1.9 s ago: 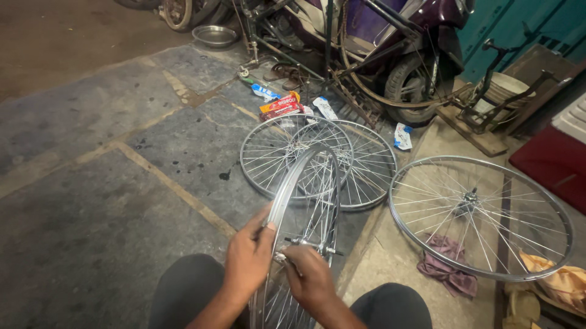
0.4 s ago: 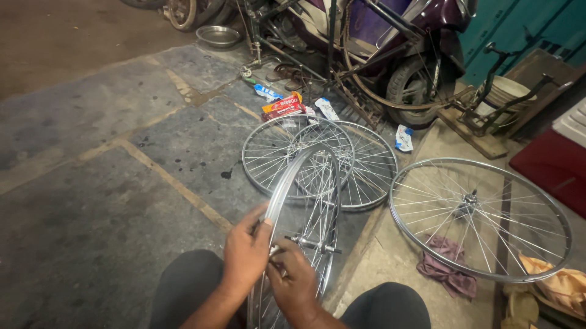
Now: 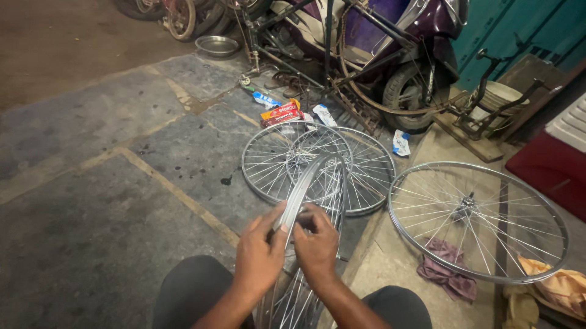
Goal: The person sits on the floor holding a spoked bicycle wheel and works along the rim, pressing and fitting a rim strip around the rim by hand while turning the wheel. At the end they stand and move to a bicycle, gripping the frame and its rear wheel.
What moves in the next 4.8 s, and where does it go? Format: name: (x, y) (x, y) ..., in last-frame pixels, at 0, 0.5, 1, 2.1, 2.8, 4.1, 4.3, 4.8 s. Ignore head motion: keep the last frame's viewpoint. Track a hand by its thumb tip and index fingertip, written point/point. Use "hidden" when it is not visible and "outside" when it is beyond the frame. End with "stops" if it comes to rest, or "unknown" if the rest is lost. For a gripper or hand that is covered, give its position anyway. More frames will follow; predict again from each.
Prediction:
small metal spoke key: (283, 246) (291, 236) hidden hidden hidden hidden (306, 211) (297, 234)
left hand: (283, 226)/(283, 201) (278, 227)/(278, 204) (275, 225)/(275, 202) (280, 222)/(280, 203) (267, 226)/(268, 209) (285, 229)/(283, 206) (285, 224)/(286, 205) (283, 225)/(285, 208)
right hand: (295, 223)/(298, 217) (294, 241)/(293, 232) (283, 242)/(284, 220) (282, 249)/(277, 250) (271, 266)/(278, 256) (296, 229)/(302, 221) (298, 214)/(308, 209) (295, 237)/(295, 228)

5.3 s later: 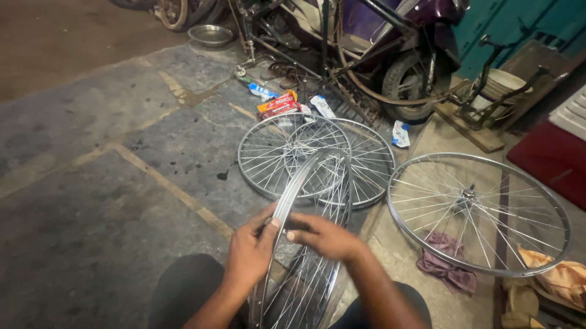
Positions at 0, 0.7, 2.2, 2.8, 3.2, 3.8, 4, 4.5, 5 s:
small metal spoke key: (294, 234) (293, 237) hidden (297, 221) (295, 221) (292, 221) (292, 221) (281, 253) hidden
left hand: (277, 220)/(280, 203) (276, 222)/(275, 206) (286, 227)/(287, 207) (279, 221)/(280, 206) (275, 219)/(275, 205) (273, 220)/(272, 207) (277, 221)/(278, 208) (274, 221)/(273, 207) (270, 222)/(269, 208)
right hand: (290, 237)/(278, 218) (282, 234)/(286, 221) (300, 211)/(311, 209) (297, 226)/(302, 218) (288, 217)/(283, 214) (278, 229)/(287, 223) (291, 228)/(295, 219) (280, 238)/(278, 242) (270, 254)/(279, 248)

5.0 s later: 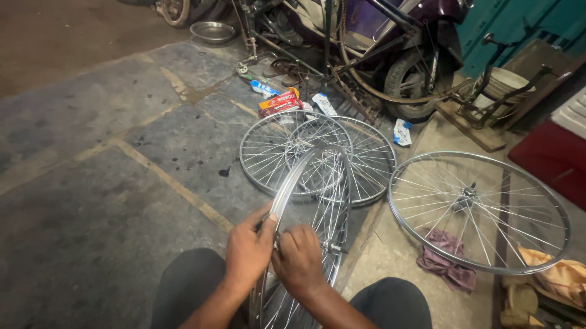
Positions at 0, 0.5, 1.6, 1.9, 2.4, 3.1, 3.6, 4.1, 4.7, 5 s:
small metal spoke key: hidden hidden (300, 221) (298, 225) (293, 231) (287, 239) (284, 245) (285, 245) (302, 223) (311, 212)
left hand: (273, 217)/(271, 204) (273, 218)/(271, 207) (285, 221)/(284, 209) (285, 220)/(284, 204) (283, 217)/(281, 202) (283, 216)/(281, 204) (279, 219)/(275, 208) (282, 216)/(280, 204) (287, 220)/(289, 204) (282, 217)/(281, 203)
right hand: (272, 249)/(281, 243) (278, 256)/(281, 241) (301, 228)/(304, 215) (299, 211)/(289, 206) (289, 215)/(299, 213) (292, 244)/(290, 235) (286, 244)/(291, 239) (286, 253)/(288, 246) (302, 212)/(307, 207) (304, 225)/(313, 219)

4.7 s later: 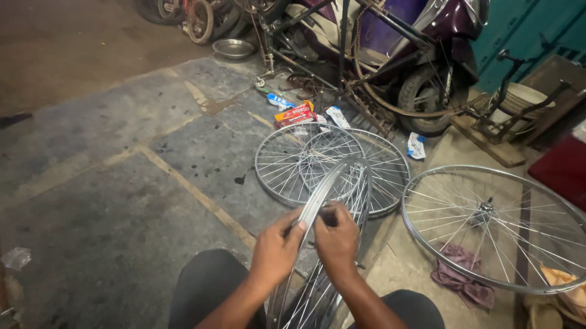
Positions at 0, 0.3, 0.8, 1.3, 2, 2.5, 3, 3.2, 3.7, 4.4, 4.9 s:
silver spoked bicycle wheel: (322, 247) (321, 248) (322, 246) (321, 244) (319, 249) (323, 239) (328, 232) (324, 237) (324, 239) (332, 210) (331, 214)
small metal spoke key: (315, 229) (324, 218) (316, 224) (308, 229) (304, 252) (304, 248) (324, 216) (331, 203) (333, 208) (324, 211) (319, 213)
right hand: (315, 217)/(321, 213) (317, 230)/(326, 225) (305, 220)/(299, 212) (298, 229)/(308, 223) (303, 238)/(296, 238) (299, 247)/(308, 242) (322, 220)/(328, 213) (328, 206)/(334, 202) (333, 214)/(339, 209) (307, 223)/(312, 207) (316, 219)/(321, 211)

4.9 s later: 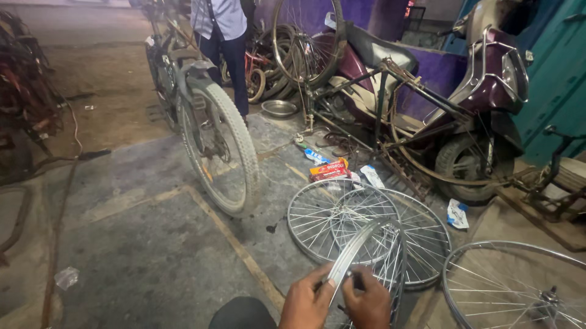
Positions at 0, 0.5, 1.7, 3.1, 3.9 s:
silver spoked bicycle wheel: (366, 277) (367, 276) (362, 284) (353, 305) (351, 307)
small metal spoke key: (351, 274) hidden (330, 317) hidden hidden
left hand: (332, 282)/(335, 265) (330, 285)/(334, 262) (330, 282)/(329, 264) (327, 282)/(327, 267) (263, 255)/(256, 235)
right hand: (348, 280)/(353, 272) (340, 290)/(330, 287) (332, 319)/(332, 308) outside outside/(311, 327)

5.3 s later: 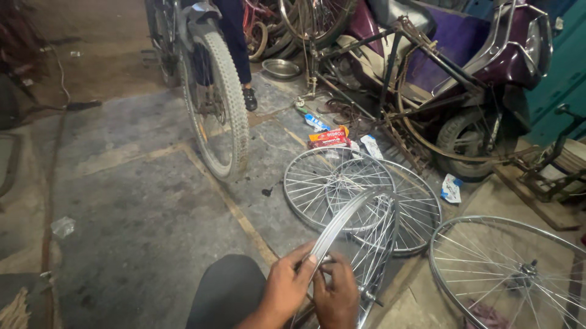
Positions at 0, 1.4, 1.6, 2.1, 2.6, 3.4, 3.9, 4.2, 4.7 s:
silver spoked bicycle wheel: (353, 261) (350, 258) (353, 260) (346, 269) (340, 275) (346, 276) (343, 268) (344, 268) (347, 265)
small metal spoke key: (327, 260) hidden (328, 273) (315, 283) (300, 294) (318, 265) (315, 264) (312, 264) hidden
left hand: (312, 258)/(314, 242) (302, 272)/(307, 251) (307, 271)/(307, 255) (303, 263)/(304, 246) (297, 261)/(301, 247) (306, 259)/(308, 246) (300, 260)/(300, 246) stops
right hand: (314, 269)/(324, 265) (311, 284)/(314, 268) (330, 277)/(333, 265) (305, 287)/(302, 285) (299, 297)/(308, 293) (320, 267)/(321, 259) (307, 269)/(317, 254) (309, 269)/(317, 260) (307, 279)/(304, 272)

